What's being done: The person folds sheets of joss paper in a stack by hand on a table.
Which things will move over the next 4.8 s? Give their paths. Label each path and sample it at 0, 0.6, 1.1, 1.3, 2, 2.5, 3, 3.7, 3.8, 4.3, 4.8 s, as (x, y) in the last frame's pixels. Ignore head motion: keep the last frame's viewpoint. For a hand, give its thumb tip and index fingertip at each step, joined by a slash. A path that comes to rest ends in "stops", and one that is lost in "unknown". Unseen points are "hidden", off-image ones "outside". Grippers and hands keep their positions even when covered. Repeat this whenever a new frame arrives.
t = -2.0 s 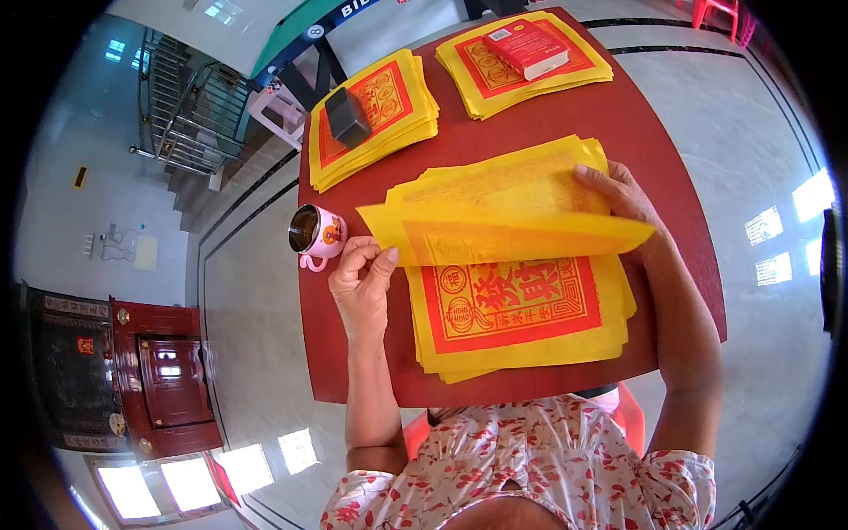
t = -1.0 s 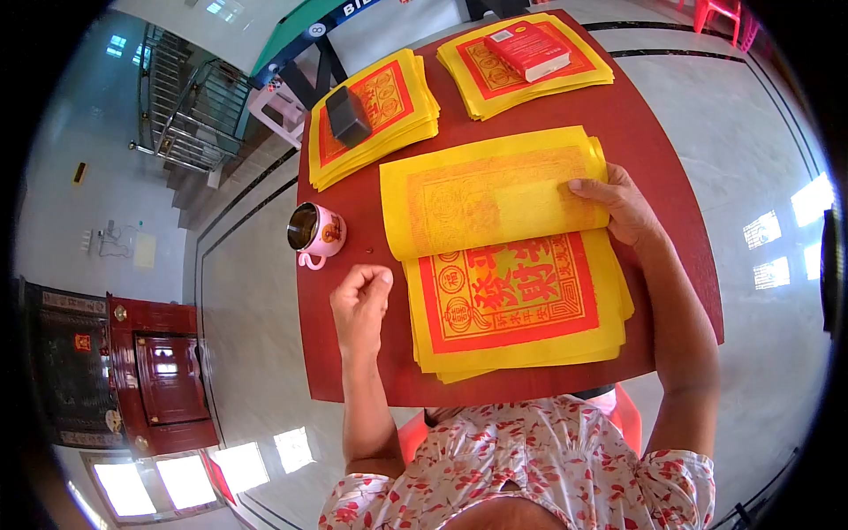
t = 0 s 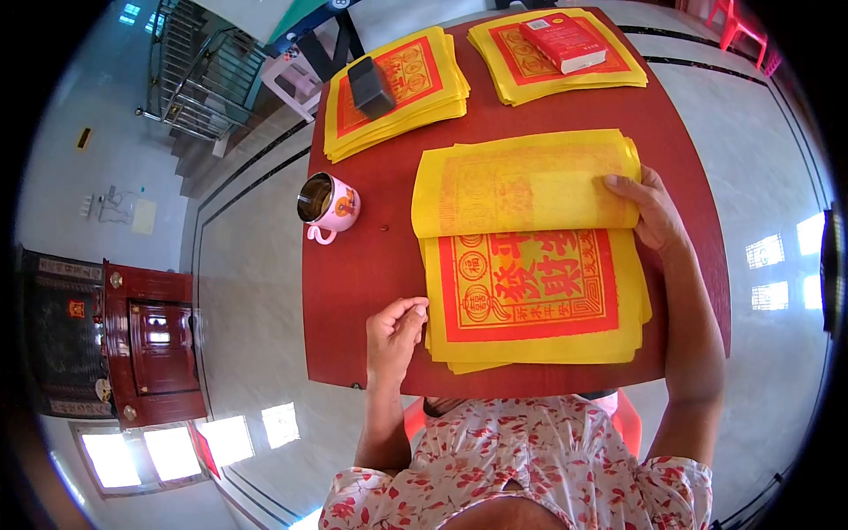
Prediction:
left hand: (423, 308)/(428, 301) (422, 308)/(426, 301) (425, 304)/(420, 291) (426, 301)/(423, 284) (417, 245)/(413, 251) (417, 210)/(415, 222) (405, 208)/(408, 214) (462, 350)/(478, 322) (457, 362)/(478, 329) (461, 365)/(494, 326) (462, 366)/(486, 327)

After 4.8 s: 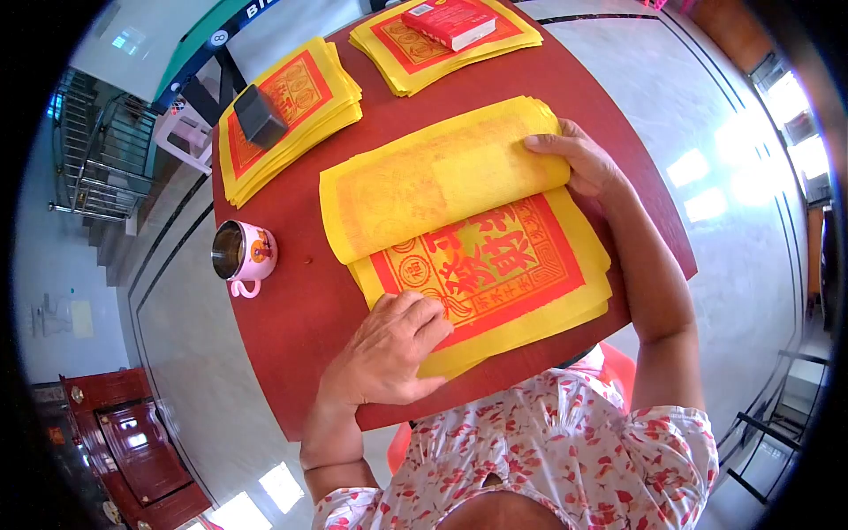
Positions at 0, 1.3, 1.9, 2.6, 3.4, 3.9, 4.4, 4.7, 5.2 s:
left hand: (438, 378)/(448, 330) (430, 376)/(431, 336) (427, 372)/(432, 337) (414, 362)/(424, 333) (330, 255)/(329, 263) (335, 247)/(337, 254) (396, 309)/(383, 294) (448, 378)/(453, 333) (440, 374)/(452, 326)
right hand: (529, 137)/(514, 129) (528, 138)/(513, 130) (528, 138)/(513, 130) (526, 137)/(513, 131) (545, 113)/(513, 126) (537, 140)/(515, 128) (528, 153)/(514, 138) (529, 146)/(514, 131) (528, 145)/(514, 132)

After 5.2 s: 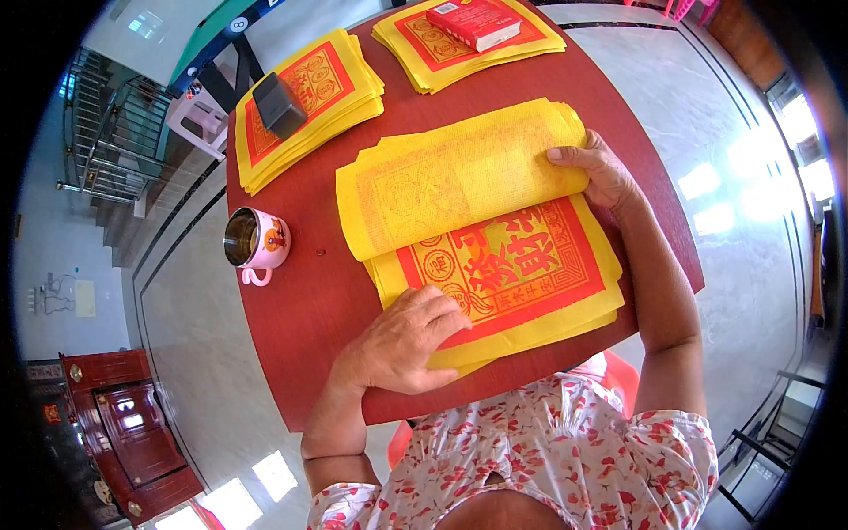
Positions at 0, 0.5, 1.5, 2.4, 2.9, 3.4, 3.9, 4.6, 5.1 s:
left hand: (449, 373)/(465, 326) (409, 347)/(428, 318) (356, 247)/(356, 259) (441, 368)/(449, 332) (439, 367)/(446, 332) (438, 366)/(447, 331) (405, 346)/(421, 315) (350, 257)/(348, 260) (350, 246)/(349, 260)
right hand: (550, 151)/(535, 137) (551, 151)/(535, 134) (577, 136)/(538, 131) (551, 149)/(535, 138) (551, 149)/(536, 138) (551, 150)/(536, 139) (551, 148)/(536, 137) (568, 126)/(539, 136) (557, 158)/(534, 136)

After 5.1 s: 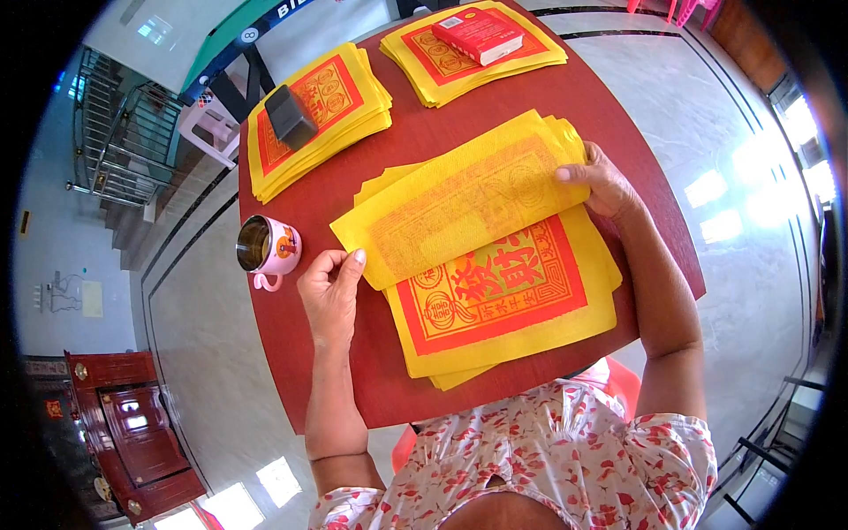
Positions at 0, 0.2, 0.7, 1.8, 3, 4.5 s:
left hand: (358, 254)/(357, 267) (344, 256)/(338, 266) (448, 373)/(454, 341) (446, 372)/(454, 338) (390, 293)/(384, 284) (447, 376)/(455, 342)

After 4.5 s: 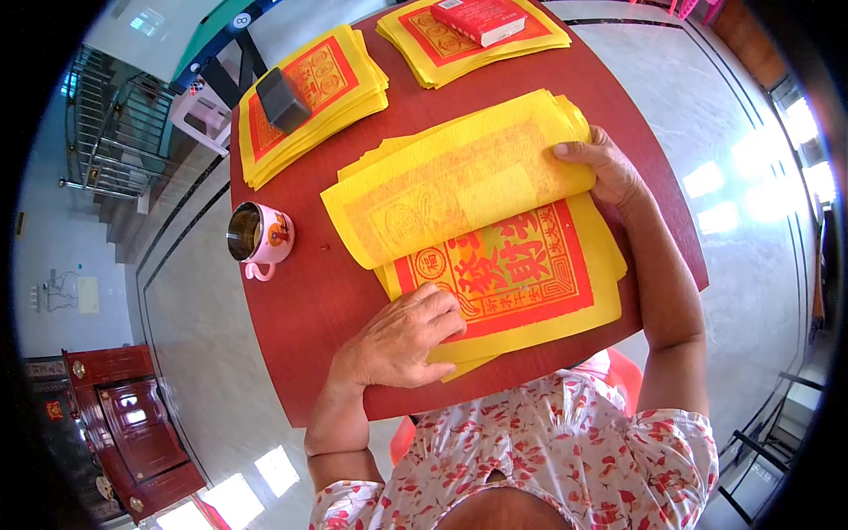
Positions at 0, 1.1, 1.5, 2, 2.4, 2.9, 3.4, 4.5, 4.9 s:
stack of yellow joss paper with red print: (488, 229) (506, 208) (499, 204) (507, 203) (504, 203) (500, 208) stops
left hand: (447, 369)/(456, 333) (459, 339)/(469, 308) (459, 335)/(467, 316) (431, 311)/(458, 274) (394, 265)/(386, 255) (360, 221)/(358, 239) (449, 308)/(443, 294) (457, 345)/(464, 316) (452, 335)/(467, 312)
right hand: (557, 148)/(540, 134) (560, 125)/(542, 116) (557, 127)/(541, 115) (561, 123)/(543, 113) (560, 126)/(543, 115) (584, 97)/(545, 113) (561, 130)/(543, 120) stops

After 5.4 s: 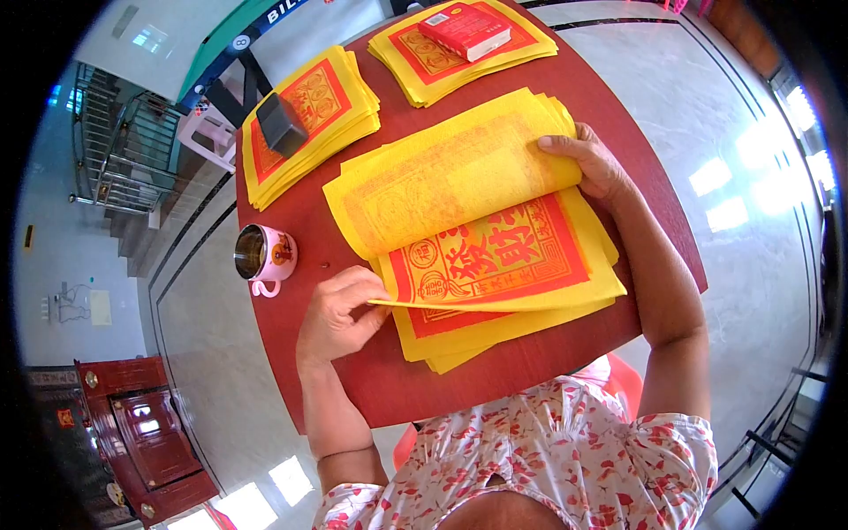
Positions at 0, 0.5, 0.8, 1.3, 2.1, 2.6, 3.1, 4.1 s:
left hand: (387, 312)/(389, 296) (355, 253)/(352, 268) (356, 245)/(354, 262) (430, 326)/(421, 312) (446, 357)/(446, 324) (444, 355)/(447, 324) (434, 348)/(444, 322) (351, 257)/(348, 257)
right hand: (541, 139)/(529, 132) (553, 121)/(531, 133) (557, 126)/(530, 134) (542, 142)/(528, 136) (542, 141)/(528, 134) (541, 140)/(527, 134) (541, 139)/(527, 134) (556, 115)/(530, 132)

